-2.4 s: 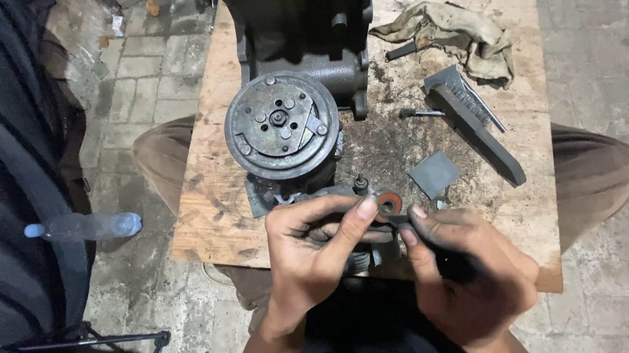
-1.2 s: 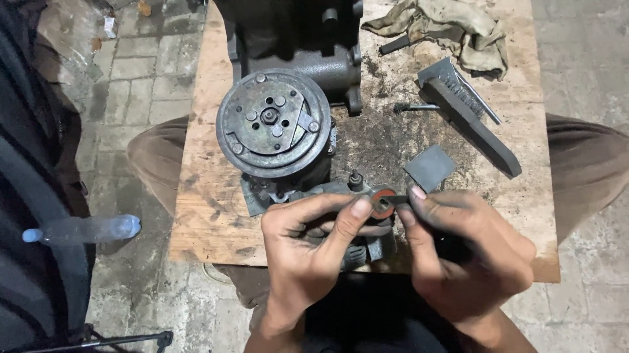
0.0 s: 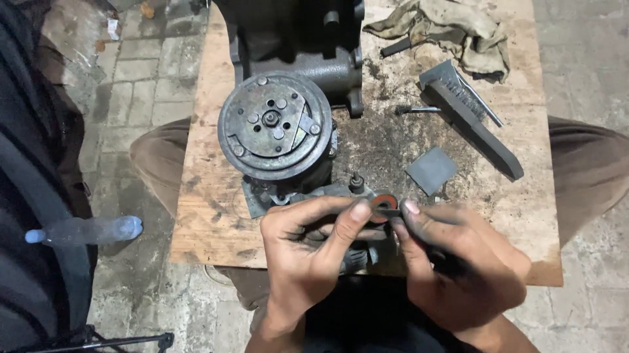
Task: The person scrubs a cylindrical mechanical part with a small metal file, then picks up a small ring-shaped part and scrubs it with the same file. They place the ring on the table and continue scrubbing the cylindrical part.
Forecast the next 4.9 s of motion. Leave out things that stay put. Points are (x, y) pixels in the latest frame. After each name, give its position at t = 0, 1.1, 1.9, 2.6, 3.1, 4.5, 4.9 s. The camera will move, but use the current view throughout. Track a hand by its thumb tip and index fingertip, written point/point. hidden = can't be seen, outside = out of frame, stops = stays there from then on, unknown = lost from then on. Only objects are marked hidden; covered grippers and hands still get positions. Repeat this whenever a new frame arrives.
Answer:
small cylindrical bearing with orange seal: (383, 207) (379, 221) (364, 221) (371, 221) (372, 222) (377, 227) (376, 228)
small flat metal file: (392, 213) (417, 204) (402, 219) (397, 226) (395, 228) (397, 216) (391, 228)
left hand: (364, 213)/(367, 207) (379, 242)/(379, 198) (354, 238)/(362, 195) (369, 235)/(372, 198) (367, 233)/(372, 198) (368, 240)/(377, 206) (371, 239)/(375, 204)
right hand: (400, 227)/(411, 220) (404, 221)/(425, 214) (412, 230)/(421, 216) (408, 238)/(414, 224) (404, 238)/(410, 229) (411, 226)/(426, 218) (406, 251)/(421, 240)

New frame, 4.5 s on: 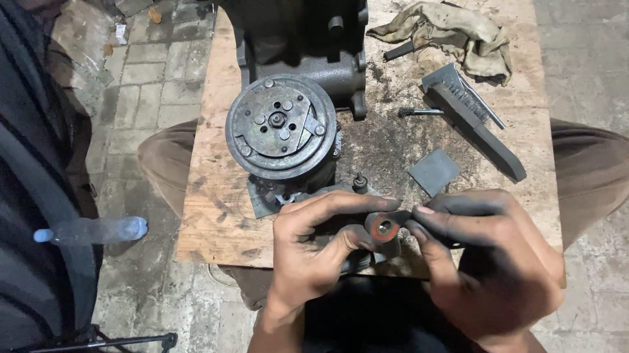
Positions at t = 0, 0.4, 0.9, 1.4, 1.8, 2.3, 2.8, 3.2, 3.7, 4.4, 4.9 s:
small flat metal file: (403, 217) (397, 229) (396, 226) (404, 221) (398, 231) (404, 221) (406, 212) (398, 225) (418, 208) (406, 218) (405, 216)
left hand: (374, 240)/(383, 206) (377, 239)/(381, 205) (372, 238)/(380, 205) (378, 239)/(385, 207) (375, 241)/(385, 207) (380, 241)/(379, 207) (379, 236)/(374, 206) (379, 240)/(375, 207) (373, 234)/(369, 200) (387, 243)/(374, 204) (384, 247)/(381, 207)
right hand: (417, 226)/(431, 219) (411, 252)/(427, 241) (409, 241)/(420, 242) (415, 227)/(432, 234) (406, 255)/(423, 252) (412, 234)/(427, 239) (416, 225)/(433, 223) (407, 237)/(421, 238) (426, 222)/(452, 206) (425, 238)/(432, 228) (425, 236)/(421, 235)

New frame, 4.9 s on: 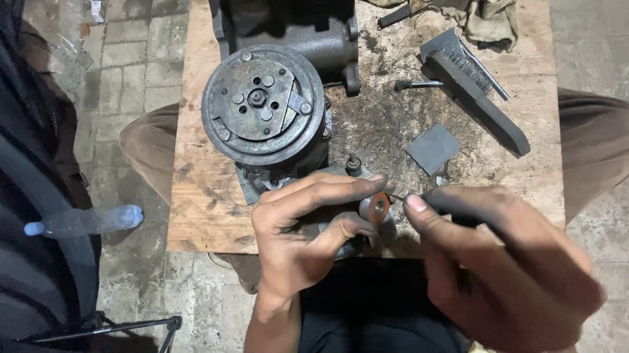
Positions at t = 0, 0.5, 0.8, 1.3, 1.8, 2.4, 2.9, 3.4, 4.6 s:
small cylindrical bearing with orange seal: (374, 207) (373, 211) (374, 200) (377, 220) (374, 214) (371, 208) (370, 203) stops
small flat metal file: (397, 197) (404, 197) (397, 189) (405, 204) (407, 200) (412, 208) (402, 207) (410, 206) (407, 192)
left hand: (375, 231)/(371, 188) (377, 231)/(371, 189) (368, 225)/(369, 177) (379, 240)/(376, 197) (376, 232)/(370, 192) (374, 228)/(359, 192) (361, 224)/(355, 187) (372, 221)/(357, 190) (374, 222)/(366, 191)
right hand: (419, 218)/(415, 218) (419, 219)/(434, 203) (419, 209)/(412, 203) (422, 220)/(431, 201) (422, 216)/(442, 195) (423, 221)/(442, 203) (410, 224)/(432, 208) (417, 218)/(436, 199) (431, 206)/(437, 183)

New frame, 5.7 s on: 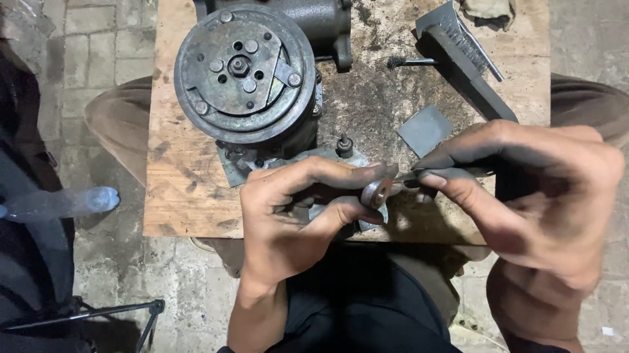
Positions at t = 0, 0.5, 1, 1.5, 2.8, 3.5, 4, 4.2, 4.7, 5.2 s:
small cylindrical bearing with orange seal: (376, 192) (376, 184) (377, 193) (378, 197) (383, 213) (380, 208) (383, 202) (385, 207) (378, 227) (379, 220)
small flat metal file: (409, 178) (404, 172) (408, 179) (411, 182) (416, 197) (421, 194) (412, 190) (416, 193) (411, 209) (408, 208)
left hand: (370, 209)/(365, 178) (364, 204)/(364, 172) (363, 209)/(366, 180) (355, 210)/(366, 184) (358, 223)/(374, 192) (365, 224)/(364, 181) (368, 217)/(378, 182) (369, 221)/(379, 186) (363, 236)/(376, 199) (364, 231)/(375, 192)
right hand: (435, 191)/(439, 164) (426, 196)/(432, 170) (443, 202)/(441, 169) (435, 195)/(439, 169) (440, 206)/(439, 175) (446, 216)/(460, 178) (436, 222)/(438, 186) (440, 209)/(449, 183) (426, 216)/(429, 195) (427, 215)/(433, 194)

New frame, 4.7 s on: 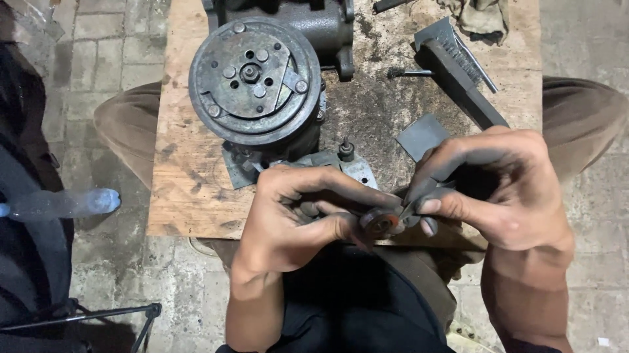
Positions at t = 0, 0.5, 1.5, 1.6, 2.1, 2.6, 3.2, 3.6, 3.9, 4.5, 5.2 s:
small cylindrical bearing with orange seal: (380, 224) (382, 217) (369, 181) (370, 184) (374, 173) (383, 168) (395, 174) (384, 165) (416, 178) (400, 123) (357, 169)
small flat metal file: (410, 209) (408, 207) (465, 178) (469, 180) (437, 257) (429, 268) (498, 152) (503, 201) (506, 230) (480, 154) (410, 156)
small thin copper-colored ring: hidden hidden (418, 275) (418, 275) (418, 275) (422, 222) (430, 128) hidden hidden hidden hidden
left hand: (366, 233)/(378, 198) (367, 227)/(378, 191) (368, 206)/(362, 154) (372, 205)/(362, 155) (376, 192)/(358, 147) (376, 193)/(370, 142) (381, 203)/(381, 145) (387, 179)/(370, 149) (395, 188)/(398, 148) (372, 131)/(395, 85) (361, 182)/(370, 145)
right hand: (424, 215)/(427, 196) (425, 214)/(430, 194) (466, 157)/(485, 151) (475, 162)/(489, 157) (447, 273)/(435, 243) (437, 280)/(425, 253) (450, 165)/(466, 102) (425, 197)/(450, 132) (436, 208)/(460, 180) (491, 181)/(475, 112) (439, 194)/(436, 137)

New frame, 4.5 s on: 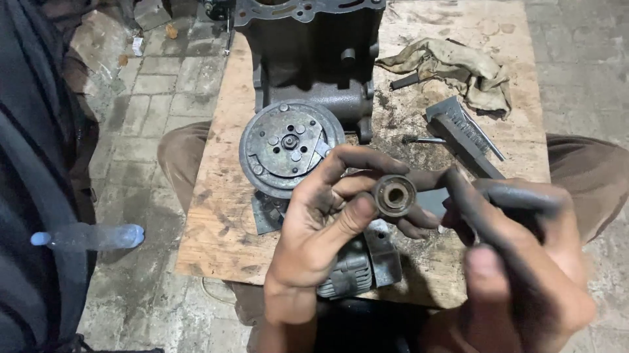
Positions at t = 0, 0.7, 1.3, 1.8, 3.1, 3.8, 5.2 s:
small cylindrical bearing with orange seal: (394, 195) (359, 228) (376, 215) (384, 214) (381, 217) (358, 208) (352, 225)
small flat metal file: (462, 224) (404, 220) (423, 212) (413, 214) (425, 209) (442, 236) (414, 238)
left hand: (371, 201)/(391, 164) (361, 241)/(371, 207) (387, 246)/(381, 177) (398, 244)/(389, 186) (398, 246)/(380, 195) (364, 224)/(367, 187) (341, 250)/(340, 203)
right hand: (471, 248)/(458, 188) (430, 254)/(425, 207) (437, 238)/(445, 212) (431, 245)/(436, 213) (445, 238)/(462, 197) (388, 234)/(418, 198) (438, 244)/(463, 228)

